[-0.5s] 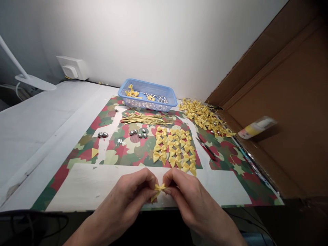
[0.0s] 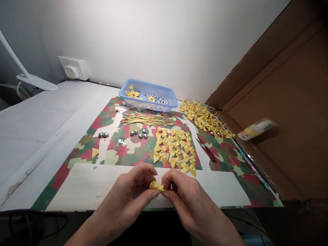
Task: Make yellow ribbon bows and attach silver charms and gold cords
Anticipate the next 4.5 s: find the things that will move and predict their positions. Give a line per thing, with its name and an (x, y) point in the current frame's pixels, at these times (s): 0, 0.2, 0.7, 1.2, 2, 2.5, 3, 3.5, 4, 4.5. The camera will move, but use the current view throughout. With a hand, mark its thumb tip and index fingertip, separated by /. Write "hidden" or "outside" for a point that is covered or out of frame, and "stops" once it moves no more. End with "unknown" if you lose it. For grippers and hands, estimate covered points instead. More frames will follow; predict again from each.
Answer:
yellow ribbon bow: (157, 187) (159, 186) (153, 184) (152, 183) (157, 178) (160, 168) stops
left hand: (157, 188)/(157, 181) (157, 187)/(157, 179) (158, 185)/(158, 181) (157, 184)/(152, 171) (153, 171)/(150, 166) (135, 171)/(137, 164) (137, 183)/(144, 188) (140, 183)/(141, 182) (142, 173)/(140, 169) (157, 166)/(153, 160)
right hand: (170, 189)/(168, 194) (165, 191)/(160, 189) (157, 177)/(158, 188) (157, 175)/(160, 190) (158, 173)/(157, 182) (163, 162)/(165, 168) (168, 182)/(162, 186) (194, 234)/(183, 235) (235, 202)/(223, 206) (244, 172)/(237, 172)

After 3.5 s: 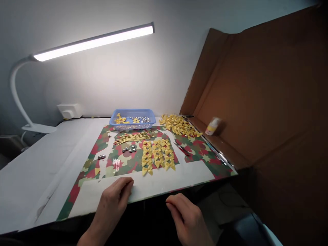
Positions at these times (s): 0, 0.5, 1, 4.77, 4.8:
left hand: (134, 182)/(135, 183) (135, 176)/(133, 176) (146, 170)/(144, 167) (150, 116)/(150, 115) (150, 116)/(150, 115)
right hand: (172, 203)/(166, 207) (196, 176)/(191, 183) (207, 158)/(204, 160) unknown

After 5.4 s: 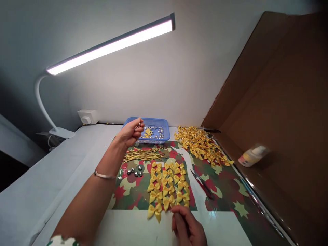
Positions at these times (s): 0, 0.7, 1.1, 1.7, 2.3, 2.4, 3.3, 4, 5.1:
yellow ribbon bow: (155, 212) (155, 212) (155, 212) (155, 212) (157, 208) (156, 210) (154, 240) (151, 228) (146, 234)
handful of silver charms: (138, 126) (132, 174) (131, 187) stops
sewing needle with thread: hidden hidden hidden (177, 209) (178, 215) (178, 216) (167, 232) (157, 227) (184, 230)
left hand: (145, 127)/(147, 125) (139, 180)/(142, 179) (127, 184)/(133, 177) (128, 216)/(134, 213) (153, 207)/(157, 211) (152, 210)/(154, 215) (147, 241)/(147, 237) (145, 229)/(144, 225) (145, 229)/(139, 229)
right hand: (176, 210)/(169, 213) (172, 215)/(166, 216) (171, 214)/(165, 215) (181, 208)/(182, 200) (182, 215)/(179, 214) (182, 216)/(179, 215) (167, 243)/(165, 230) (159, 232)/(153, 243) (187, 234)/(181, 237)

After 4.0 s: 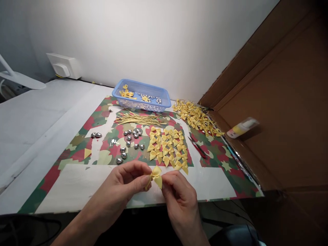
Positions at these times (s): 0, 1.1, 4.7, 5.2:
sewing needle with thread: (162, 176) (187, 178) stops
left hand: (153, 176)/(150, 173) (151, 177)/(142, 179) unknown
right hand: (164, 180)/(158, 189) (190, 180)/(184, 183) (194, 180)/(186, 186) (194, 180)/(185, 186)

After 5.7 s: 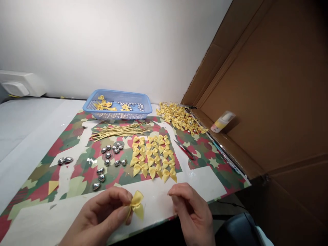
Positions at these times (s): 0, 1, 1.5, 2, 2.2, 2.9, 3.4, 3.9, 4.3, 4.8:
sewing needle with thread: (169, 195) (150, 200) hidden hidden hidden hidden hidden hidden hidden hidden
right hand: (175, 193)/(170, 199) (158, 200)/(150, 205) (150, 201)/(137, 210) (149, 199)/(136, 208) (149, 199)/(137, 207) (146, 202)/(136, 213) (148, 202)/(137, 212) (148, 200)/(133, 210) (148, 201)/(135, 211) (149, 201)/(138, 210)

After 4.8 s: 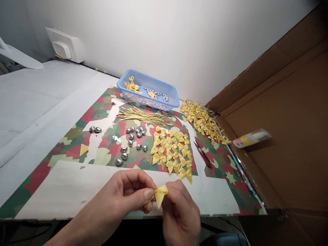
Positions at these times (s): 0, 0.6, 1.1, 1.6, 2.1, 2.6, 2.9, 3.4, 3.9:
yellow ribbon bow: (160, 194) (146, 174) (151, 180) (160, 191) (163, 190) (163, 191) (163, 192) stops
left hand: (158, 189)/(155, 194) (146, 181)/(146, 174) (151, 178)/(149, 183) (157, 187)/(156, 194) (158, 186)/(158, 193) (159, 185)/(158, 192) (159, 187)/(160, 195) stops
right hand: (167, 193)/(159, 200) (162, 187)/(152, 182) (169, 185)/(154, 183) (168, 190)/(155, 189) (169, 190)/(156, 189) (172, 192)/(157, 190) (172, 191)/(156, 190) (172, 192)/(156, 187) (169, 192)/(156, 189)

